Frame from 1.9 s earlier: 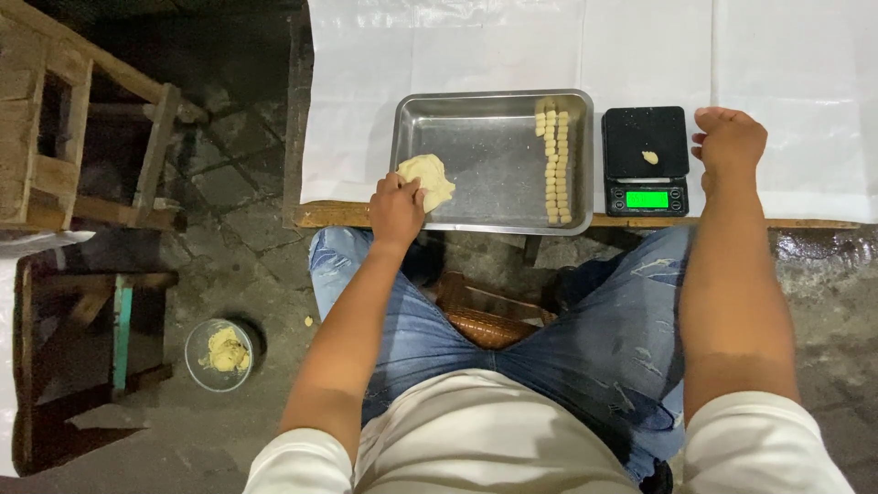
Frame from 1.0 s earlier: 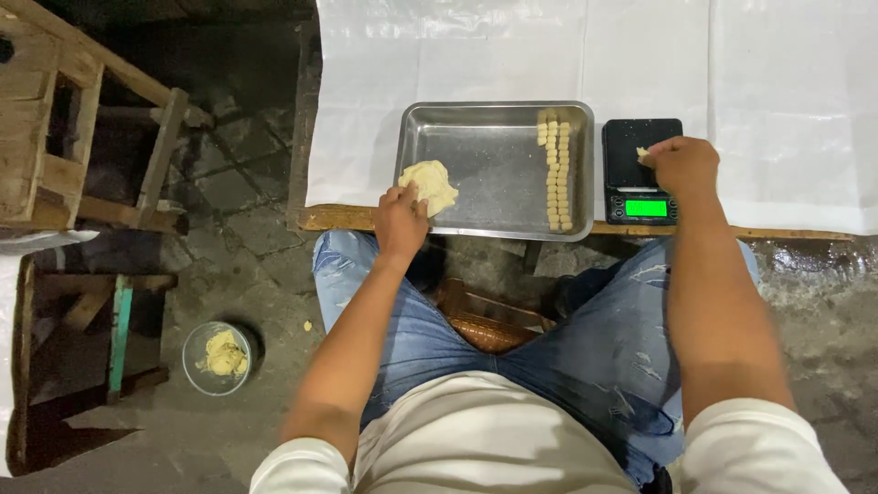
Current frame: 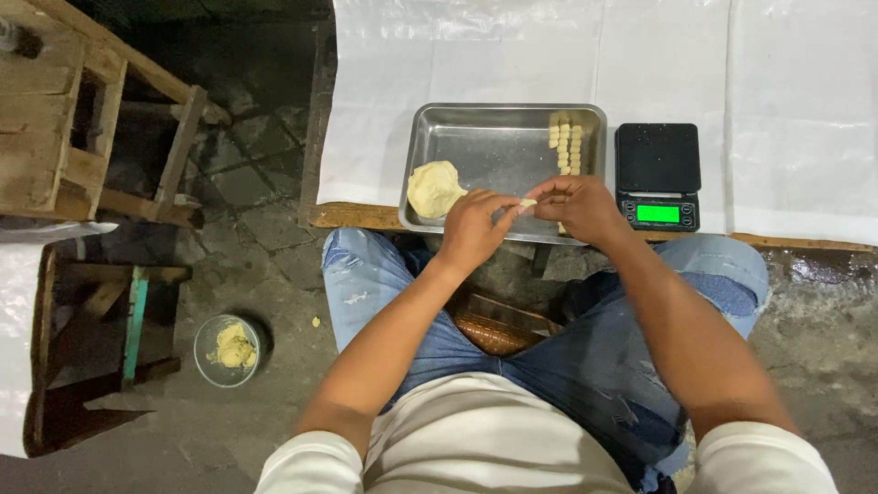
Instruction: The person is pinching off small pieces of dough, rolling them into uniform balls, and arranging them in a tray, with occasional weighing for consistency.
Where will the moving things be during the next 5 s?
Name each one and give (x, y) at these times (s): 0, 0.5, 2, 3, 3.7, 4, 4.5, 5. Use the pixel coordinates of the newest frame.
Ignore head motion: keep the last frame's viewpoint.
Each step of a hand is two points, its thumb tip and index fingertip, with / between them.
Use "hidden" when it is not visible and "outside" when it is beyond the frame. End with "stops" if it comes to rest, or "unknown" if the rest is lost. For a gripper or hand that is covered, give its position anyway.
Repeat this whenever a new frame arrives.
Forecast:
small dough piece: (528, 203) (526, 202) (661, 181) stops
left hand: (517, 207)/(518, 202) (514, 207)/(516, 204) (424, 190)/(421, 197) (425, 192)/(415, 187) (423, 190)/(420, 192) stops
right hand: (533, 212)/(533, 198) (528, 211)/(529, 196) (678, 169)/(680, 165) (718, 143)/(716, 139) (690, 158)/(694, 156) (684, 165)/(691, 161) (679, 171)/(689, 168) (682, 176)/(677, 177)

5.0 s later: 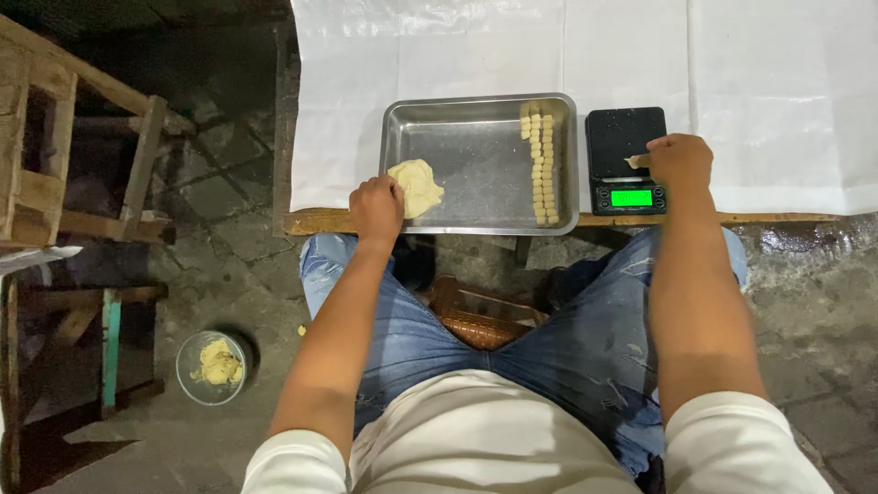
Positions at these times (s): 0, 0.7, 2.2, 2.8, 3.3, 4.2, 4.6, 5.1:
small dough piece: (632, 162) (632, 162) (632, 162) (632, 162) (627, 166) (491, 213) (481, 205) (473, 209)
tiny pinch of dough: hidden (455, 203) (480, 220) (632, 142) hidden hidden hidden hidden
left hand: (392, 187)/(391, 190) (448, 206)/(449, 207) (476, 223)/(473, 218) (403, 185)/(405, 187) (410, 192)/(406, 187) (488, 215)/(492, 202) (485, 207)/(483, 200) (479, 213)/(480, 214)
right hand: (651, 156)/(647, 157) (527, 200)/(521, 181) (482, 221)/(481, 221) (643, 144)/(646, 144) (630, 165)/(657, 160) (500, 204)/(494, 209) (505, 209)/(487, 203) (492, 218)/(485, 208)

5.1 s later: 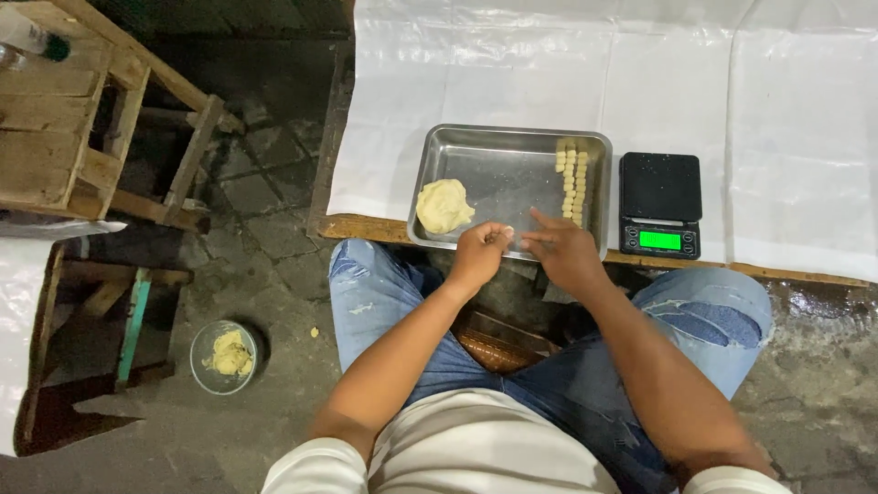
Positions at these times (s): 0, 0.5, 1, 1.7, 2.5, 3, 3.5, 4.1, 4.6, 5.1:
right hand: (525, 241)/(519, 231) (512, 240)/(512, 233) (511, 245)/(510, 229) (516, 234)/(517, 216) (510, 238)/(517, 211) (511, 238)/(508, 226) (504, 243)/(500, 224) (503, 241)/(496, 219) (506, 239)/(507, 226) (505, 241)/(504, 225)

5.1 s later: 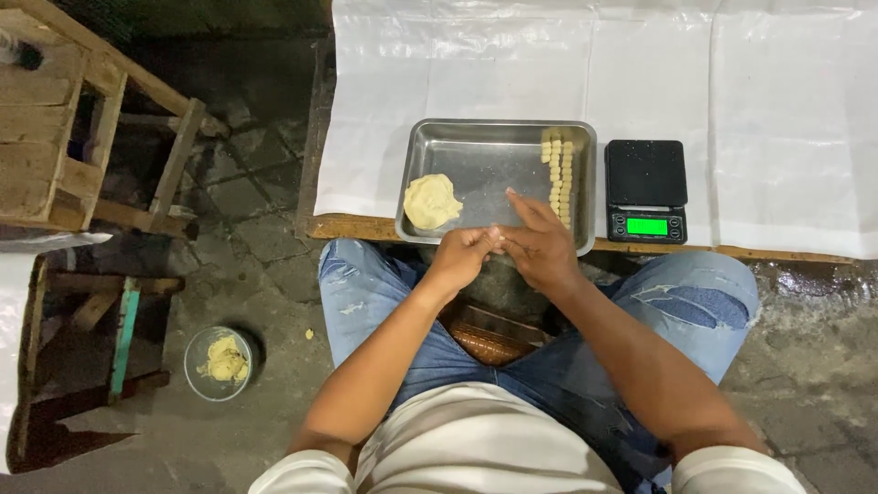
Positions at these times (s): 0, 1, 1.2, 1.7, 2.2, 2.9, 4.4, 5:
left hand: (495, 229)/(500, 236) (493, 229)/(502, 235) (491, 227)/(499, 232) (488, 228)/(494, 216) (470, 204)/(505, 209) (460, 194)/(527, 191) (463, 193)/(537, 193) (457, 293)/(457, 202)
right hand: (494, 238)/(492, 222) (497, 238)/(493, 228) (496, 236)/(493, 218) (494, 237)/(491, 224) (481, 254)/(475, 240) (467, 274)/(480, 182) (465, 276)/(484, 170) (446, 297)/(461, 192)

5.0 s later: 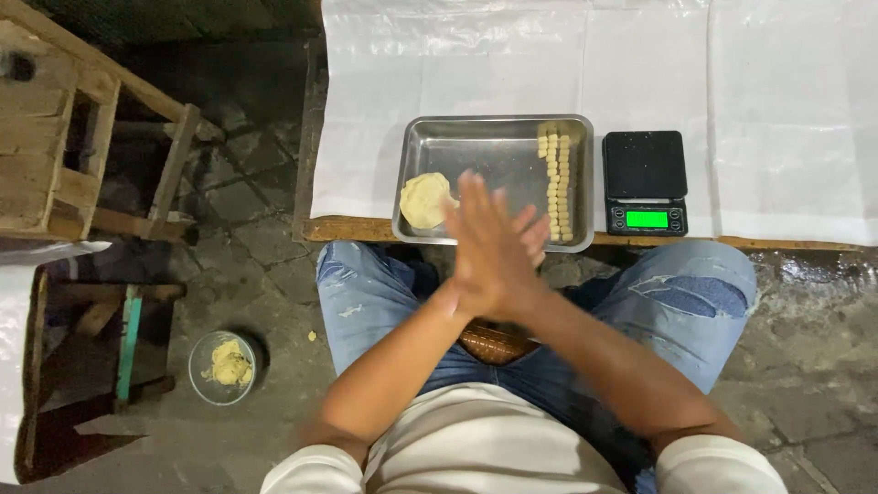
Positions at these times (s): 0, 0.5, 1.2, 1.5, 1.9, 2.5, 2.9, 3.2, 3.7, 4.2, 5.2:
left hand: (453, 294)/(451, 202) (483, 253)/(494, 188) (426, 188)/(513, 176) (464, 204)/(538, 200) (429, 193)/(504, 177) (453, 211)/(533, 214) (419, 189)/(506, 176) (465, 221)/(535, 212) (461, 215)/(543, 210) (433, 197)/(523, 201) (423, 184)/(509, 167)
right hand: (442, 298)/(454, 192) (445, 318)/(446, 200) (443, 345)/(435, 235) (468, 250)/(487, 169) (457, 282)/(484, 189) (476, 276)/(493, 172) (459, 339)/(455, 221) (461, 300)/(479, 182) (476, 286)/(497, 166) (474, 282)/(484, 184) (454, 335)/(453, 219)

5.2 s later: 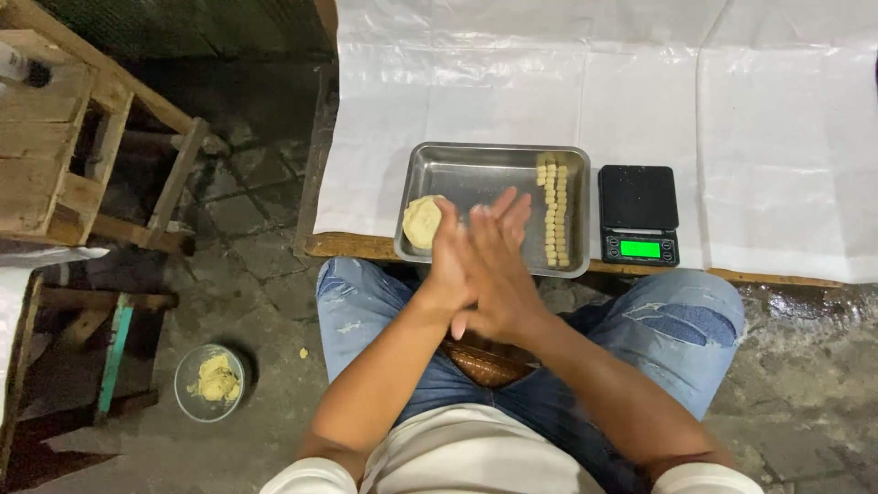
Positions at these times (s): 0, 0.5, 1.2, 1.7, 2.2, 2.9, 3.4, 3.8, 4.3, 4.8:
left hand: (430, 195)/(511, 184) (446, 203)/(522, 191) (425, 196)/(514, 191) (434, 194)/(515, 187) (448, 198)/(523, 181) (446, 214)/(515, 205) (432, 196)/(501, 192) (480, 215)/(536, 197) (474, 335)/(505, 213) (481, 224)/(545, 227)
right hand: (453, 343)/(458, 230) (444, 357)/(449, 234) (466, 317)/(481, 209) (459, 344)/(460, 227) (456, 357)/(457, 231) (472, 294)/(491, 200) (468, 330)/(477, 214) (461, 367)/(455, 237) (472, 332)/(478, 212) (475, 333)/(477, 205)

